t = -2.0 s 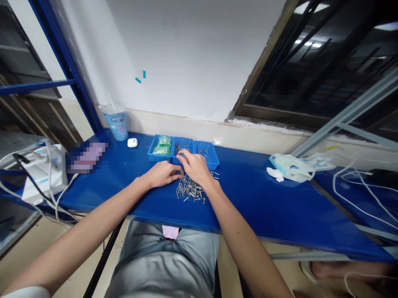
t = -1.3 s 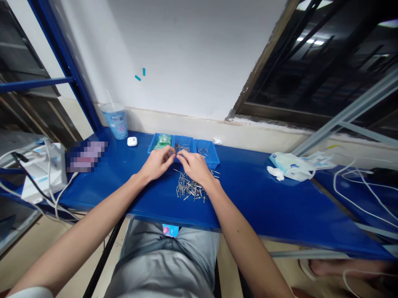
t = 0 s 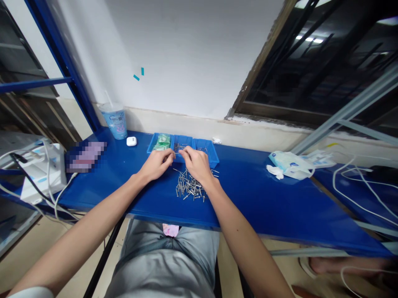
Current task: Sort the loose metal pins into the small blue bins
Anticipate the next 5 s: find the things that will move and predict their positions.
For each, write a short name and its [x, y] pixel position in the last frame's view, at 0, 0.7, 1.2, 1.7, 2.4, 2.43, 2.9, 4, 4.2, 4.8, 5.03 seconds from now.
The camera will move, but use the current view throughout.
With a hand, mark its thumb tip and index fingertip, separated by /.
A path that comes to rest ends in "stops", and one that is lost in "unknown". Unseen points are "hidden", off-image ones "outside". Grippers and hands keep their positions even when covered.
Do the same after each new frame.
thin metal pin: [177, 152] [178, 153] [177, 155] [176, 154] [178, 154] [177, 154] [178, 152] [180, 155] [180, 155] [179, 153] [196, 141]
right hand: [180, 151]/[181, 157] [182, 152]/[179, 153] [180, 152]/[184, 163] [181, 152]/[177, 155] [180, 152]/[182, 159] [181, 152]/[181, 159] [182, 152]/[179, 155] [182, 152]/[182, 159] [181, 152]/[182, 160] [184, 151]/[181, 154] [200, 142]/[196, 145]

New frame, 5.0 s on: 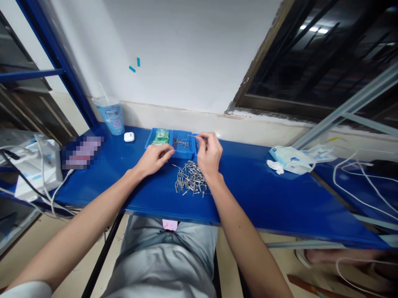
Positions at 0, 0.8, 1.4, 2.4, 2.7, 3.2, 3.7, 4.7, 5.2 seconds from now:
thin metal pin: [175, 166] [177, 164] [177, 151] [175, 151] [176, 151] [175, 150] [177, 148] [176, 153] [177, 150]
left hand: [174, 152]/[174, 156] [173, 163]/[174, 165] [174, 153]/[175, 152] [173, 152]/[174, 154] [174, 152]/[175, 153] [174, 151]/[174, 154] [173, 148]/[172, 151] [175, 155]/[175, 158] [174, 150]/[173, 153]
right hand: [199, 137]/[195, 139] [197, 141]/[191, 142] [180, 151]/[178, 155] [176, 155]/[173, 150] [177, 152]/[176, 155] [178, 150]/[175, 153] [182, 147]/[181, 151] [178, 153]/[178, 157] [182, 148]/[180, 152]

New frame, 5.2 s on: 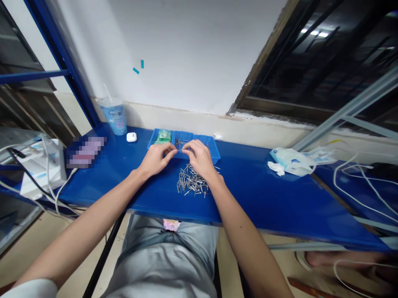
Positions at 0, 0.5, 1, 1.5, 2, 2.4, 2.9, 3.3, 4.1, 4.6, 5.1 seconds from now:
thin metal pin: hidden hidden [182, 164] [179, 151] stops
left hand: [177, 151]/[176, 154] [180, 170]/[182, 169] [179, 164]/[179, 166] [177, 153]/[177, 156] [177, 157]/[175, 162] stops
right hand: [184, 148]/[183, 152] [207, 138]/[208, 132] [182, 150]/[181, 154] [182, 151]/[179, 154] [180, 151]/[182, 158] [181, 152]/[179, 151] [181, 152]/[179, 153] [182, 152]/[178, 152] [180, 152]/[180, 156] stops

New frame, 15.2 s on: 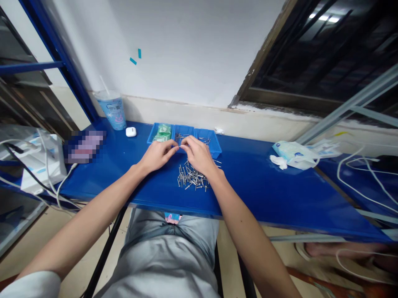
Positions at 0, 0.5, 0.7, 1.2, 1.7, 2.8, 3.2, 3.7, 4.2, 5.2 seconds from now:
thin metal pin: hidden hidden hidden hidden [181, 167] [178, 150] stops
left hand: [178, 148]/[177, 151] [178, 147]/[177, 150] [178, 147]/[177, 150] [181, 164]/[183, 163] [179, 167]/[181, 168] [177, 150]/[177, 151] [176, 149]/[178, 152] [177, 151]/[175, 157] stops
right hand: [183, 145]/[180, 147] [182, 145]/[181, 148] [182, 147]/[179, 146] [195, 133]/[194, 128] [187, 140]/[185, 139] [180, 150]/[177, 151] [183, 146]/[180, 147] [180, 145]/[183, 151] [181, 146]/[181, 150] [181, 148]/[179, 147]

